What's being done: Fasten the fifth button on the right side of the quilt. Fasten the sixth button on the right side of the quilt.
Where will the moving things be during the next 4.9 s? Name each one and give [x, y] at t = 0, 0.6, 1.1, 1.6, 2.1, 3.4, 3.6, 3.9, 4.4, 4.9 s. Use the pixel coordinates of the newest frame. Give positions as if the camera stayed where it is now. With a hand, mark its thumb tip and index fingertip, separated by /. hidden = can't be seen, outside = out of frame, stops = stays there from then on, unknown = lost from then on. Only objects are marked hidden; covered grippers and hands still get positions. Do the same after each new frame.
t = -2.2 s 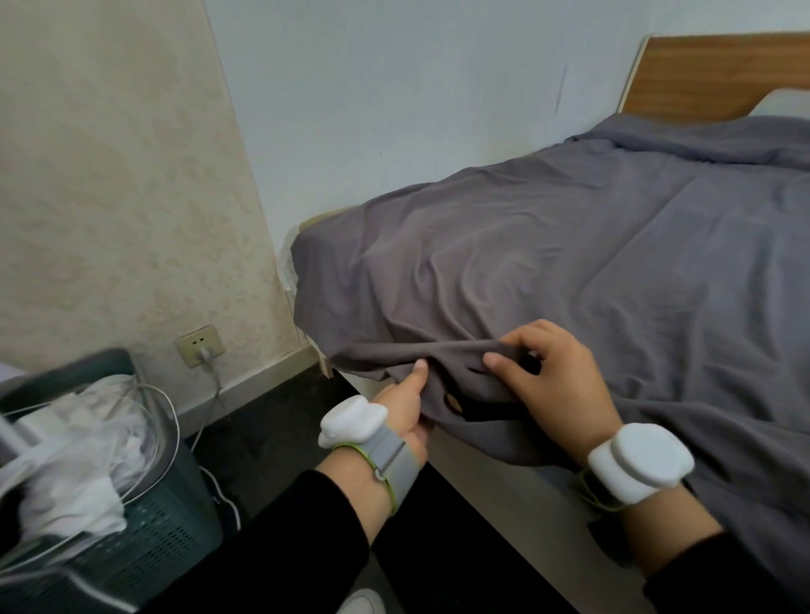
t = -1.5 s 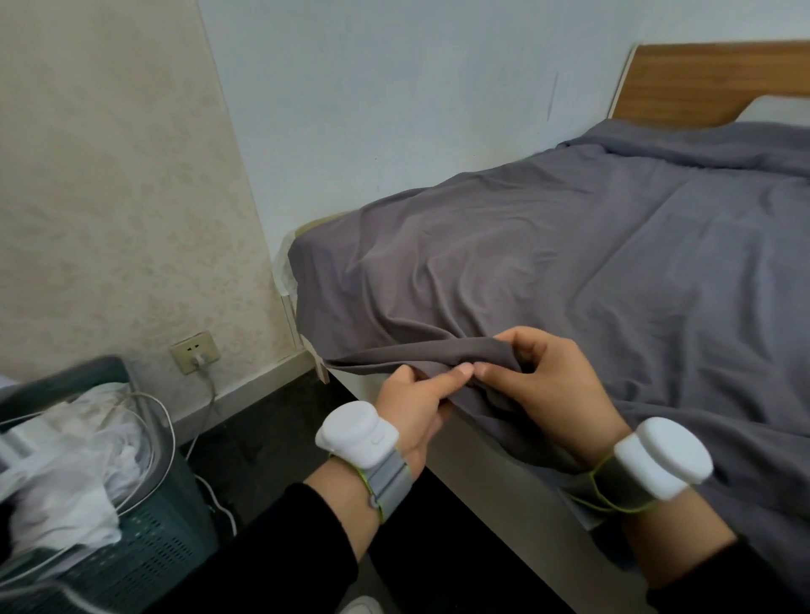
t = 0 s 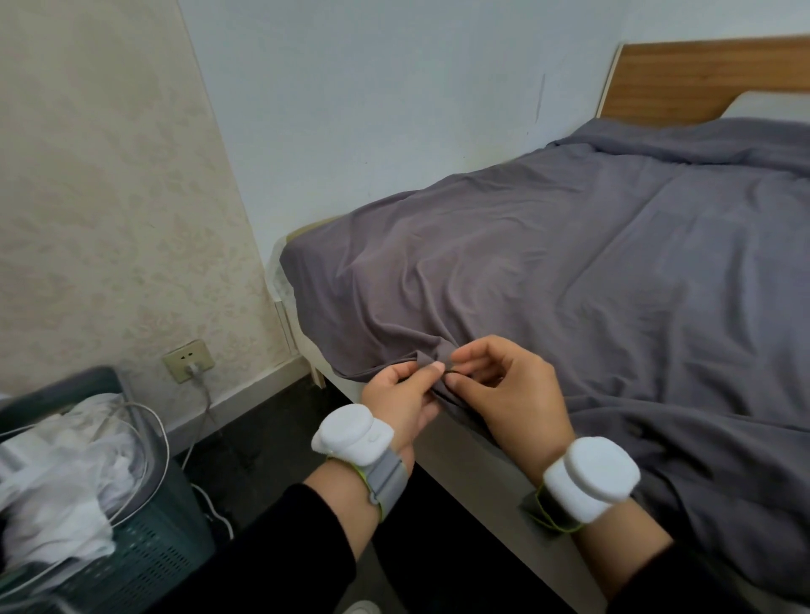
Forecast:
gray-purple quilt: [585, 281] [585, 281] [522, 271] [461, 244] [433, 243] [440, 238] stops
round wooden button: hidden [461, 374] [440, 437] stops
left hand: [442, 365]/[440, 361] [444, 375]/[449, 369] [342, 330]/[365, 332] [300, 310]/[339, 298] [326, 295]/[352, 289] [322, 297]/[325, 294] [328, 298]/[326, 296] [318, 302]/[315, 300] [286, 284]/[301, 304] [322, 292]/[326, 305]
right hand: [448, 377]/[451, 366] [463, 362]/[475, 359] [430, 387]/[434, 383] [309, 320]/[311, 305] [306, 290]/[326, 290] [334, 285]/[327, 280] [331, 283]/[327, 281] [337, 278]/[325, 284] [328, 301]/[326, 284] [328, 306]/[331, 292]

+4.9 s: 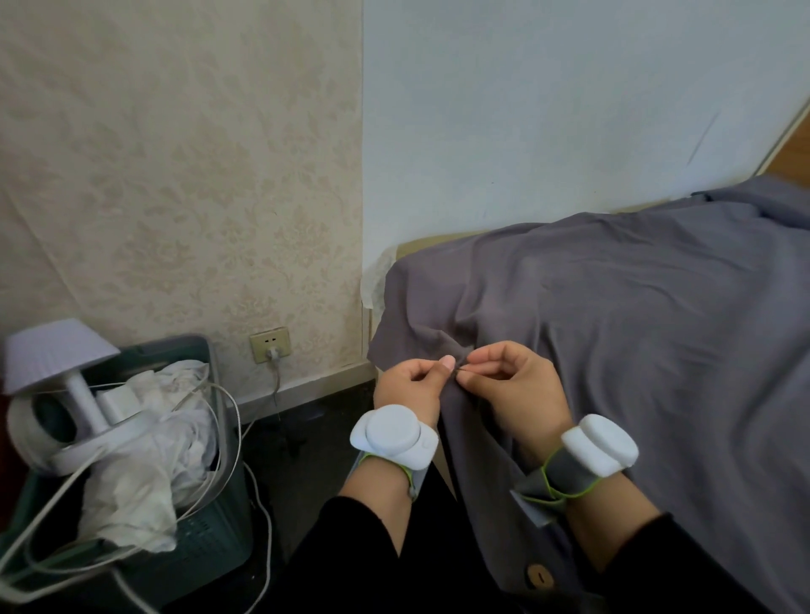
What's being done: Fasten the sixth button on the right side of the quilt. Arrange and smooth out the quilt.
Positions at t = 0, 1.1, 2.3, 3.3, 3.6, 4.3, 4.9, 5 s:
gray-purple quilt: [630, 342] [651, 358] outside hidden outside outside hidden hidden
left hand: [450, 354]/[452, 371] [378, 357]/[370, 330] outside unknown
right hand: [456, 376]/[466, 364] [523, 408]/[521, 403] outside unknown

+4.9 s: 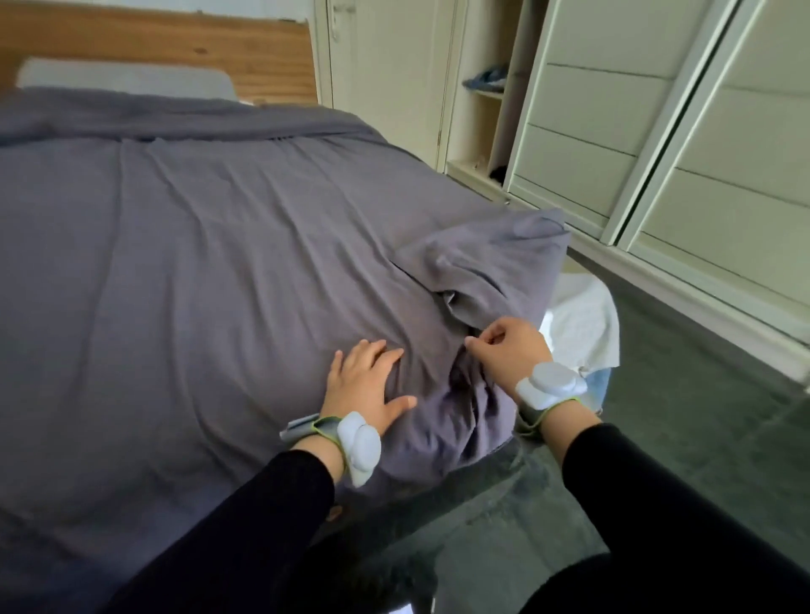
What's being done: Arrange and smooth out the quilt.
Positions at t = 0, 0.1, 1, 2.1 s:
gray-purple quilt: [240, 291] [248, 286] [281, 274] [363, 289]
left hand: [415, 397]/[399, 344] [419, 386]/[400, 331] [416, 384]/[395, 326] [420, 384]/[414, 332]
right hand: [466, 343]/[479, 352] [458, 311]/[469, 306] [519, 283]/[511, 285] [616, 404]/[625, 402]

